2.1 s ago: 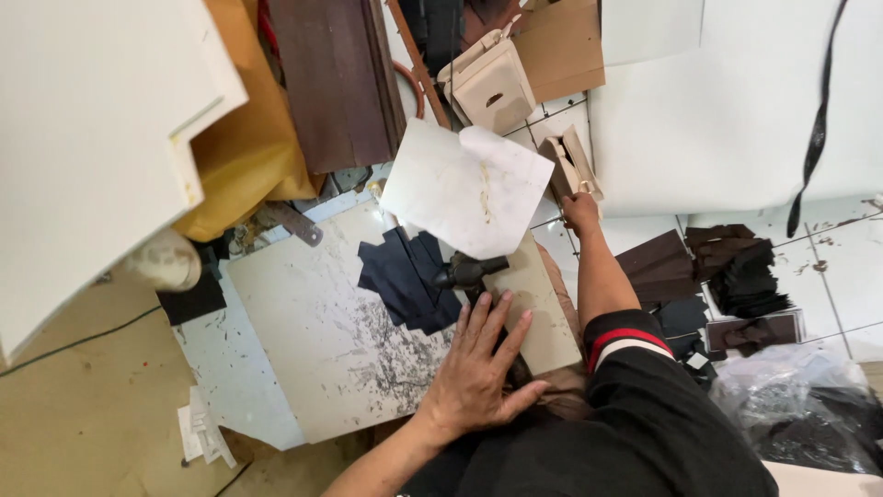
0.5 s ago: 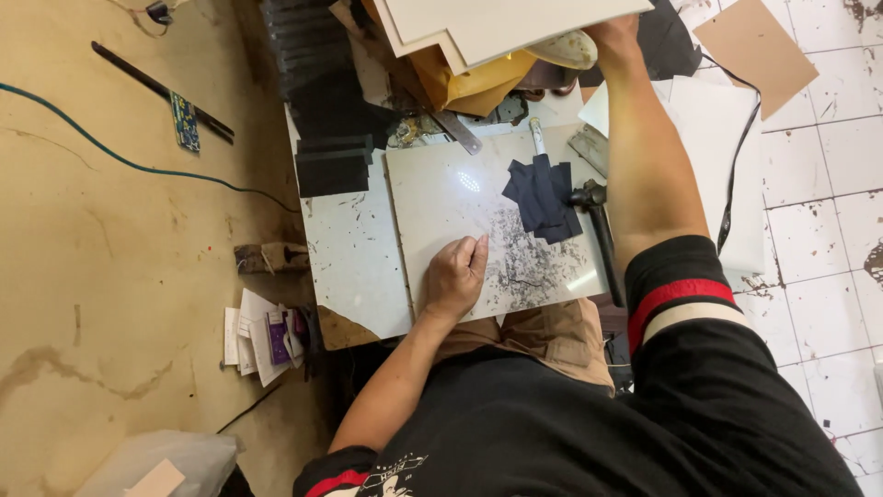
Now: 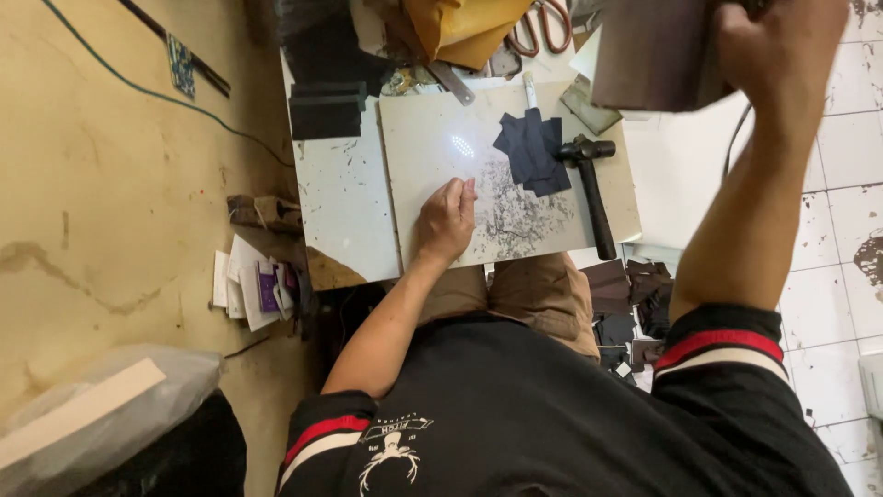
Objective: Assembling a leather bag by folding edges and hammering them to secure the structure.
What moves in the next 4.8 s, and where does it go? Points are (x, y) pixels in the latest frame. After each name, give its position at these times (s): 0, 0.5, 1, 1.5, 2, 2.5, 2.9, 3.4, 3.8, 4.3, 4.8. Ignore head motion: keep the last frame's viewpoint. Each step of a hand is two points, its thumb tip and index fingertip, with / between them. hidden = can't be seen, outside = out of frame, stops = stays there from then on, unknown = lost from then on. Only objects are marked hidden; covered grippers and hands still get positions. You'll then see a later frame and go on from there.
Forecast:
brown leather folder with flap: (665, 48) (493, 191) (466, 203) (457, 206) (445, 200) (445, 200) (445, 200) (446, 186) (453, 188) (448, 195) (455, 199)
black lining piece: (326, 117) (326, 117) (323, 136) (410, 213) (465, 223) (465, 227) (466, 220) (458, 217) (451, 214) (444, 210) (466, 218)
left hand: (471, 183)/(465, 201) (355, 154)/(330, 146) (309, 129)/(284, 125) (392, 196)/(372, 179) (459, 197)/(459, 186) (456, 199)/(457, 198) (488, 239)/(464, 198) (467, 243)/(451, 207) (479, 240)/(472, 210) (453, 220)/(436, 188) (447, 206)/(442, 211)
right hand: (741, 14)/outside (542, 212)/(544, 199) (517, 218)/(521, 208) (510, 224)/(512, 192) (494, 234)/(514, 180) (496, 235)/(508, 183) (501, 237)/(504, 184) (468, 266)/(479, 217) (479, 237)/(444, 141) (471, 285)/(467, 194) (513, 243)/(515, 190)

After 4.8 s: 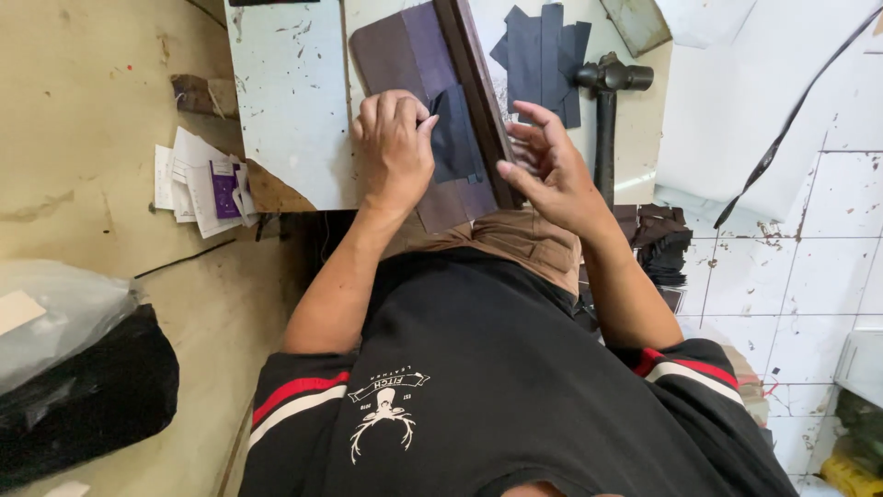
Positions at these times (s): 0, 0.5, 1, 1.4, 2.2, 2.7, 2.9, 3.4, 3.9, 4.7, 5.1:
ball-peen hammer: (606, 124) (636, 113) (611, 159) (595, 169) (557, 186) (609, 178) (610, 175) (609, 171) (612, 142) (616, 152) (616, 152)
black lining piece: (453, 135) (552, 151) (551, 140) (546, 141) (557, 131) (549, 86) (533, 74) hidden hidden hidden hidden
black lining piece: outside outside outside outside outside outside outside outside (386, 141) (424, 151) (427, 146)
left hand: (431, 117)/(424, 122) (557, 120)/(560, 106) (552, 122)/(561, 90) (551, 122)/(556, 89) (553, 128)/(546, 118) (521, 73)/(539, 75) (500, 66)/(532, 42) outside (396, 112)/(389, 103) (434, 121)/(433, 112) (457, 144)/(445, 119)
right hand: (502, 173)/(515, 106) (630, 120)/(651, 84) (610, 161)/(618, 133) (597, 170)/(598, 140) (558, 185)/(553, 157) (609, 175)/(609, 157) (609, 175)/(604, 162) (609, 171)/(602, 176) (595, 143)/(613, 119) (469, 164)/(502, 102) (474, 166)/(497, 104)

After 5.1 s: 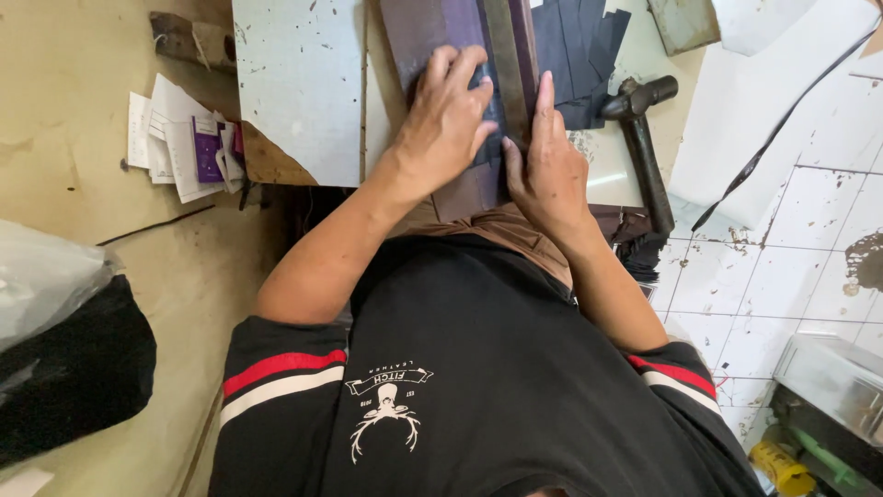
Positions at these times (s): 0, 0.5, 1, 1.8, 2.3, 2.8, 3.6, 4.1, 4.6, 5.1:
brown leather folder with flap: (465, 86) (469, 81) (502, 75) (489, 78) (492, 83) (472, 74) stops
ball-peen hammer: (640, 145) (640, 145) (640, 145) (640, 145) (640, 145) (640, 145) (662, 153) (644, 165) (621, 181) (607, 192)
black lining piece: (477, 117) (473, 101) hidden hidden (501, 118) (626, 148) (626, 132) (624, 128) (618, 122) (618, 122)
left hand: (494, 118)/(486, 88) (495, 146)/(489, 107) (482, 152)/(486, 129) (463, 100)/(438, 20) (498, 90)/(494, 52) (647, 130)/(669, 109) (599, 131)/(600, 124) (582, 142)/(600, 123) (564, 142)/(600, 118) (564, 138)/(601, 117)
right hand: (511, 145)/(552, 79) (518, 181)/(521, 99) (478, 133)/outside (515, 170)/(545, 59) (546, 155)/(567, 85) (633, 137)/(653, 113) (679, 150)/(690, 124) (661, 169)/(669, 139) (639, 185)/(645, 159) (624, 193)/(629, 166)

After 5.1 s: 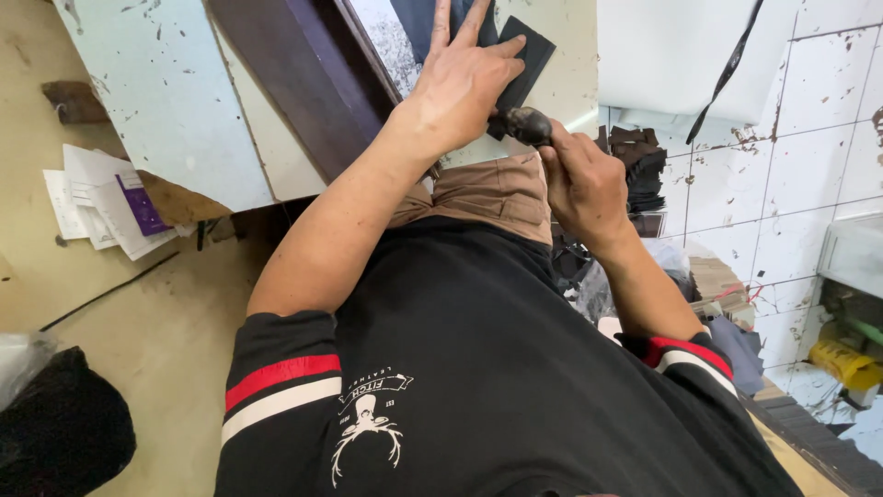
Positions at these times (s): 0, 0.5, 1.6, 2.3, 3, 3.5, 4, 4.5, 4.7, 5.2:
ball-peen hammer: (546, 144) (575, 113) (572, 102) (544, 141) (592, 122) (598, 122) (590, 113) (571, 89) (569, 94) (557, 93)
black lining piece: (519, 72) (520, 80) (518, 81) (516, 89) (517, 101) (483, 37) (474, 12) hidden hidden hidden
black lining piece: hidden hidden hidden hidden hidden hidden hidden outside outside (144, 22)
left hand: (484, 98)/(515, 66) (488, 105)/(519, 69) (488, 103)/(516, 67) (525, 73)/(538, 30) (524, 90)/(545, 40) outside outside outside outside (185, 13)/outside
right hand: (550, 147)/(544, 116) (575, 115)/(576, 89) (575, 102)/(576, 77) (543, 145)/(539, 119) (598, 123)/(584, 108) (601, 120)/(590, 112) (588, 110)/(591, 95) (555, 82)/(570, 55) (541, 86)/(566, 52) (427, 142)/(410, 76)

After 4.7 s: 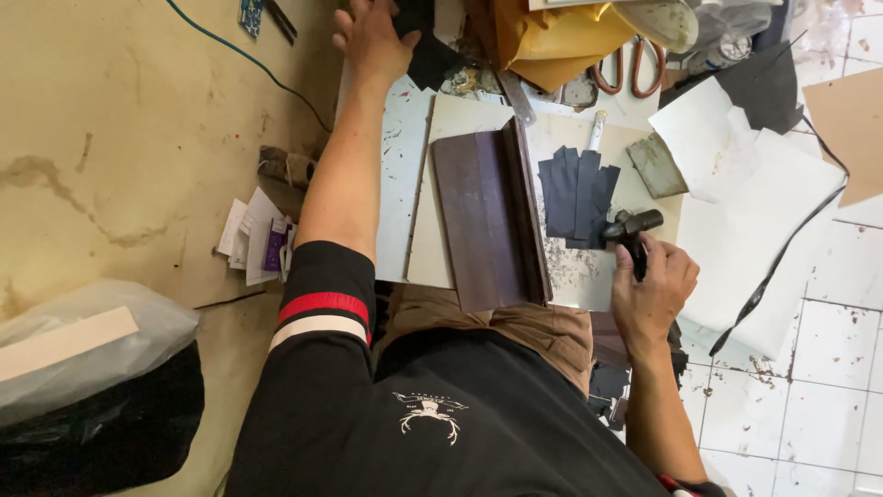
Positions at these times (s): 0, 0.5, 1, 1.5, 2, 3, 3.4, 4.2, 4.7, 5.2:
brown leather folder with flap: (488, 217) (488, 217) (488, 217) (488, 217) (488, 217) (488, 217) (475, 199) (492, 206) (487, 199) (486, 207)
black lining piece: (414, 34) (434, 139) (447, 220) (415, 259) (465, 247) (482, 232) (479, 225) hidden hidden (490, 233)
black lining piece with glued edge: hidden hidden (453, 166) (423, 93) (421, 120) stops
left hand: (410, 35)/(394, 10) (448, 141)/(444, 108) (448, 206)/(446, 186) (408, 237)/(413, 216) (469, 226)/(476, 200) (491, 233)/(488, 219) (499, 258)/(499, 210) (485, 249)/(488, 237) (492, 249)/(480, 249) (480, 214)/(470, 211)
right hand: (622, 248)/(644, 233) (534, 258)/(543, 213) (498, 227)/(473, 193) (444, 103)/(429, 78) (512, 231)/(528, 186) (510, 261)/(535, 209) (517, 272)/(518, 208) (464, 223)/(474, 139) (466, 277)/(480, 193) (540, 280)/(556, 215)

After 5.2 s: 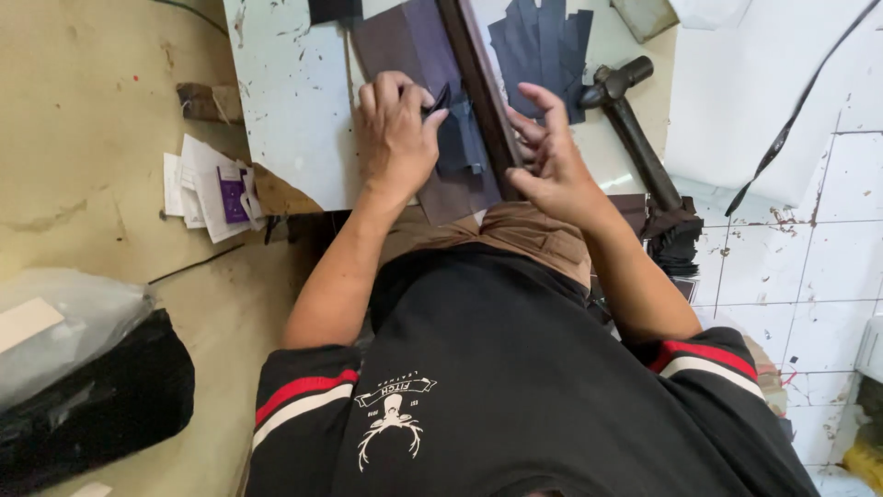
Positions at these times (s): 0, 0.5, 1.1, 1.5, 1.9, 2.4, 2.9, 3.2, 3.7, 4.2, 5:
ball-peen hammer: (633, 135) (633, 135) (633, 135) (633, 135) (633, 135) (633, 135) (633, 135) (633, 135) (625, 115) (679, 130) (638, 113)
black lining piece: (455, 131) (430, 125) (405, 124) (412, 128) (413, 132) (407, 132) (407, 131) (416, 129) (412, 167) (582, 120) (571, 124)
left hand: (440, 110)/(427, 108) (410, 112)/(403, 109) (430, 178)/(426, 148) (432, 183)/(428, 141) (432, 180)/(431, 135) (435, 179)/(427, 129) (427, 194)/(422, 153) (437, 216)/(424, 166) (418, 215)/(424, 201) (620, 91)/(633, 60) (560, 135)/(575, 95)
right hand: (515, 176)/(521, 91) (508, 176)/(504, 107) (441, 120)/(443, 114) (452, 106)/(442, 102) (449, 102)/(441, 93) (454, 136)/(430, 115) (461, 144)/(434, 118) (476, 154)/(440, 128) (608, 115)/(630, 88) (679, 131)/(680, 110) (638, 114)/(646, 88)

